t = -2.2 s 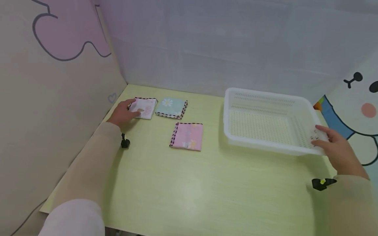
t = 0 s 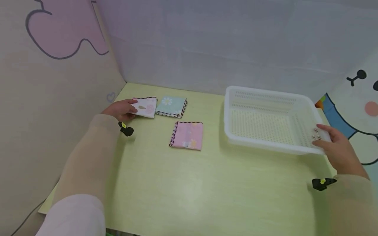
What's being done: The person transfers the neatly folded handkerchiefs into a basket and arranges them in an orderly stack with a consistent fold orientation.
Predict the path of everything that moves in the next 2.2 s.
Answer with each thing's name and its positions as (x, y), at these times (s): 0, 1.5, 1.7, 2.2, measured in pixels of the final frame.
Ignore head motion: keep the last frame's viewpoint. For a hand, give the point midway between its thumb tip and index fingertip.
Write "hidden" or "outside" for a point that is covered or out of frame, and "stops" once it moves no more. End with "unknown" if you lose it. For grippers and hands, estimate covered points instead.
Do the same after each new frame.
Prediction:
left hand: (136, 106) (129, 101) (130, 100) (138, 100)

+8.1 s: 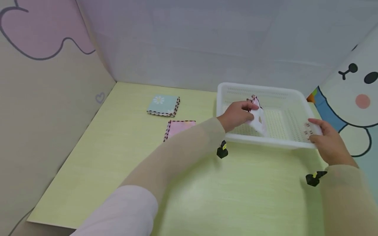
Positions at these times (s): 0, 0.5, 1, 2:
white patterned folded handkerchief: (258, 117) (255, 122) (249, 126) (245, 131)
left hand: (255, 114) (256, 118) (255, 110) (250, 123)

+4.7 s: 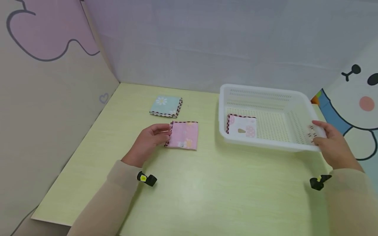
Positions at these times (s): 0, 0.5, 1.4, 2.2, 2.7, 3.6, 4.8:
left hand: (169, 132) (163, 132) (165, 134) (173, 133) (174, 135) (173, 128) (180, 129)

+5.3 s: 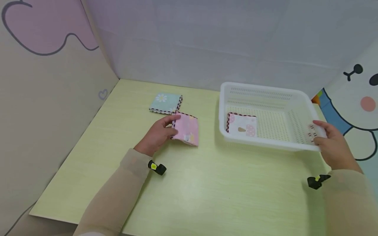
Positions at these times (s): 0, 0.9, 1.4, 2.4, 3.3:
pink folded handkerchief: (185, 128) (188, 127) (189, 129) (207, 120) (231, 116)
left hand: (178, 124) (179, 123) (178, 124) (194, 115) (218, 110)

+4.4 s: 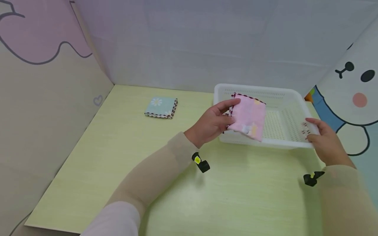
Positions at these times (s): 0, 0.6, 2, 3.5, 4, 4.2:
pink folded handkerchief: (247, 117) (248, 116) (256, 119) (254, 126) (248, 130) (248, 130)
left hand: (236, 110) (241, 108) (258, 114) (251, 116) (252, 121) (251, 122)

